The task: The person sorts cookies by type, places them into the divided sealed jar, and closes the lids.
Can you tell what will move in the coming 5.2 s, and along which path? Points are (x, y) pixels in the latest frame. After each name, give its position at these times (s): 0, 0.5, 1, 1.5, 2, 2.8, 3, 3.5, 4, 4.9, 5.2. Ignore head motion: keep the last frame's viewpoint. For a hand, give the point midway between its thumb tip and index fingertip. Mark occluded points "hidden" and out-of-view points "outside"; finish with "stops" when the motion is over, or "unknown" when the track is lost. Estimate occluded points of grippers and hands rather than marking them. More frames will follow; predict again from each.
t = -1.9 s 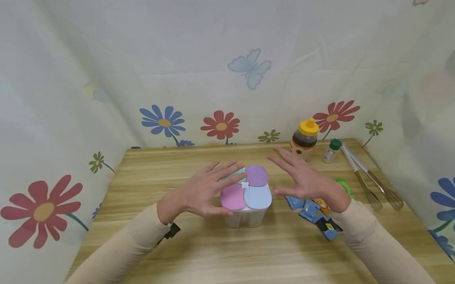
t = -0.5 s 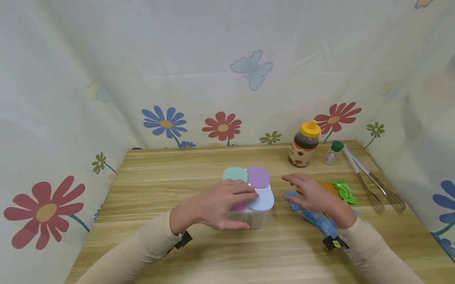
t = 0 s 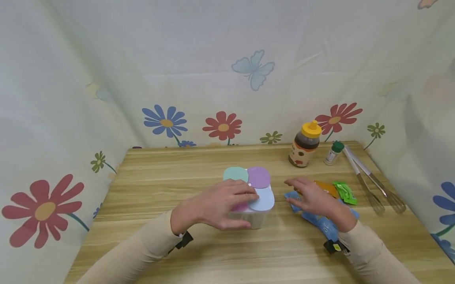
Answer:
left hand: (249, 210) (249, 207) (249, 206) (249, 206) (249, 205) (250, 205) (251, 205) (251, 205) (254, 204) (253, 203) (253, 198)
right hand: (280, 190) (282, 196) (284, 203) (284, 205) (285, 203) (286, 201) (286, 203) (285, 202) (287, 202) stops

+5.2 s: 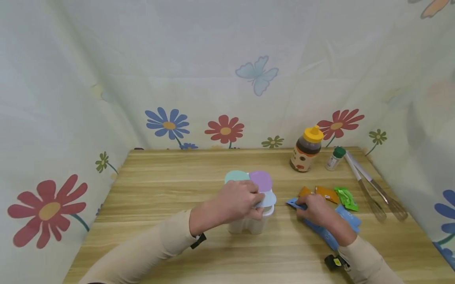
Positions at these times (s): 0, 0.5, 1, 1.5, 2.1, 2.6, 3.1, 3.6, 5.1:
light blue jar lid flap: (266, 200) (262, 192) (262, 189) (261, 188) (261, 187) stops
blue cookie packet: (294, 204) (295, 202) (297, 201) (299, 200) (299, 194) (297, 190) (295, 188) (294, 188) (281, 195)
left hand: (255, 202) (255, 194) (254, 192) (253, 193) (252, 192) (251, 192) (251, 192) (250, 193) (252, 189)
right hand: (291, 205) (290, 201) (291, 202) (294, 199) (295, 193) (293, 191) (293, 190) (293, 189) (281, 197)

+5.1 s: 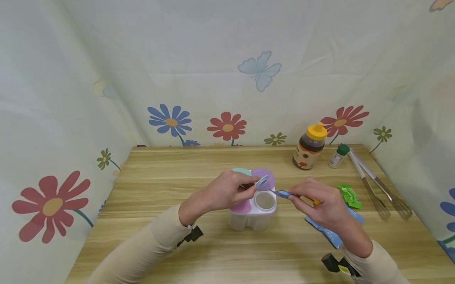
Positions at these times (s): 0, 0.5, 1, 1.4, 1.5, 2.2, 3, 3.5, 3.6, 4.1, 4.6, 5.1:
blue cookie packet: (283, 193) (278, 197) (274, 198) (275, 198) (274, 199) (262, 203) (263, 204) hidden hidden hidden hidden hidden
right hand: (283, 194) (278, 198) (274, 199) (275, 199) (274, 200) (264, 207) (263, 204) (261, 206) (261, 206) (270, 200) (277, 200) (284, 203)

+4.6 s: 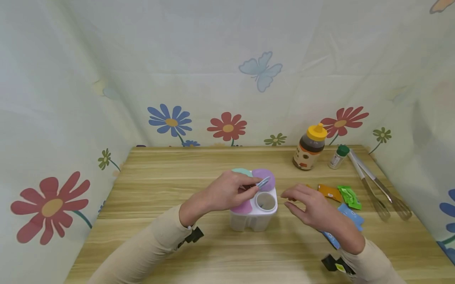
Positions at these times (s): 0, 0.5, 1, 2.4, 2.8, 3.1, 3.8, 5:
blue cookie packet: (332, 240) (332, 240) (332, 240) (332, 240) (332, 240) (332, 240) (326, 230) (324, 231)
right hand: (278, 201) (284, 204) (291, 205) (310, 222) (310, 225) (310, 226) (313, 224) (311, 217)

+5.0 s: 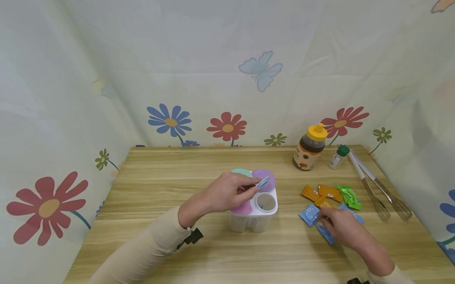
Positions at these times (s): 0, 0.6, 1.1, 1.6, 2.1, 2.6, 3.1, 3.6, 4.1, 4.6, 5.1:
blue cookie packet: (326, 232) (318, 225) (307, 213) (300, 206) (295, 197) (290, 195) (285, 194) (280, 194) (274, 194) (271, 195) (266, 202)
right hand: (311, 217) (307, 212) (298, 203) (294, 195) (289, 189) (284, 188) (279, 186) (275, 186) (271, 186) (270, 190) (262, 197)

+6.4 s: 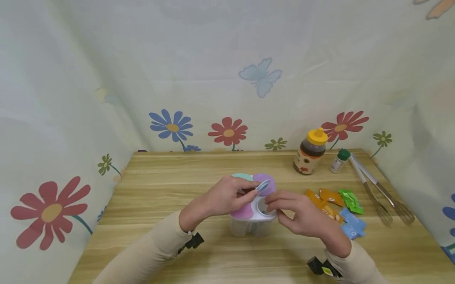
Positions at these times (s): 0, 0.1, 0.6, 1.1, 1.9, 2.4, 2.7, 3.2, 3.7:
right hand: (266, 210) (266, 208) (275, 203) (287, 204) (296, 203) (303, 205) (310, 207) (309, 210) (306, 213)

